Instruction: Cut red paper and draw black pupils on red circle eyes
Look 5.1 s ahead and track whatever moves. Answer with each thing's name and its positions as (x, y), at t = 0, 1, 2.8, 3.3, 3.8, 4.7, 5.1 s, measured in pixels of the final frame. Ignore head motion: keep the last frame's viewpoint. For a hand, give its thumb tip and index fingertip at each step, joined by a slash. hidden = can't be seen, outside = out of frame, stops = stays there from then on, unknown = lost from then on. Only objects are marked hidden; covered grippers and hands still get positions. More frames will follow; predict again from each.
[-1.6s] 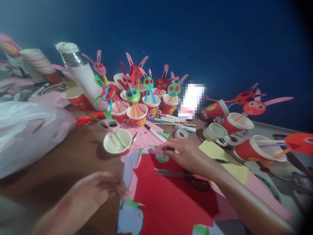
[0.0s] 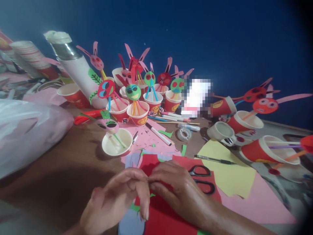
thin green paper scrap: (152, 195) (151, 184) hidden hidden hidden hidden hidden
left hand: (98, 184)/(146, 178) (154, 188)/(150, 177) unknown
right hand: (153, 184)/(148, 189) (155, 173)/(154, 178) (167, 169)/(164, 176) (184, 147)/(182, 154) (185, 140)/(184, 137) (189, 127)/(187, 124) (184, 134)/(180, 129)

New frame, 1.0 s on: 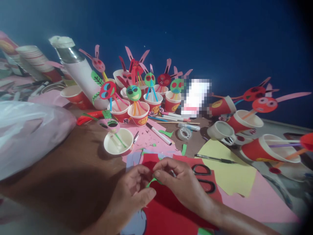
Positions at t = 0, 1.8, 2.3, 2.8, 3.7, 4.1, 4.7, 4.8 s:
white glue tube: (191, 127) (191, 127) (191, 127) hidden hidden (186, 130) (153, 173) (150, 175)
clear tape roll: (184, 133) (184, 133) (184, 133) (184, 132) hidden hidden (196, 137) (196, 137)
right hand: (156, 171)/(155, 176) (167, 168)/(164, 174) (183, 146)/(182, 152) (185, 139)/(184, 136) (189, 126)/(187, 124) (184, 133)/(180, 129) (159, 178)/(153, 172) (158, 180)/(151, 174)

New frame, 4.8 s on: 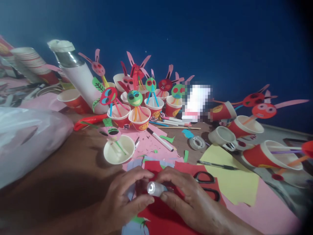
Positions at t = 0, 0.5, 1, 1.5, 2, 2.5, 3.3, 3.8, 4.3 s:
white glue tube: (155, 189) (155, 185) (181, 164) (157, 162) (152, 163) (147, 162) (154, 163) (156, 161) (154, 160)
left hand: (148, 194)/(151, 178) (148, 185)/(152, 176) (151, 199)/(156, 195) (150, 205)/(152, 196) (151, 204)/(150, 197) (129, 188)/(145, 175) (137, 182)/(155, 167) (137, 182)/(151, 166) (135, 178)/(152, 165)
right hand: (163, 193)/(155, 187) (161, 193)/(156, 184) (178, 169)/(176, 158) (157, 165)/(154, 161) (152, 166)/(150, 161) (149, 165)/(147, 164) (177, 156)/(170, 148) (168, 162)/(164, 156) (152, 165)/(151, 164)

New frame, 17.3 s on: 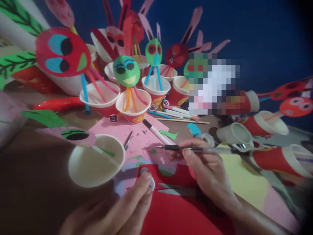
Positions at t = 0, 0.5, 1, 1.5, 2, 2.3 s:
white glue tube: (148, 179) (152, 181) (157, 188) (162, 178) (166, 179) (169, 182)
black ballpoint pen: (198, 149) (214, 169) (210, 165) stops
left hand: (131, 226)/(148, 202) (137, 198)/(152, 195) (143, 201)/(159, 202) (151, 186)/(165, 188) (155, 190)/(170, 192) (154, 203)/(173, 191)
right hand: (184, 148)/(180, 146) (195, 165)/(191, 161) (196, 163)/(191, 161) (194, 163)/(189, 160) (195, 163)/(190, 164) (193, 163)/(187, 164)

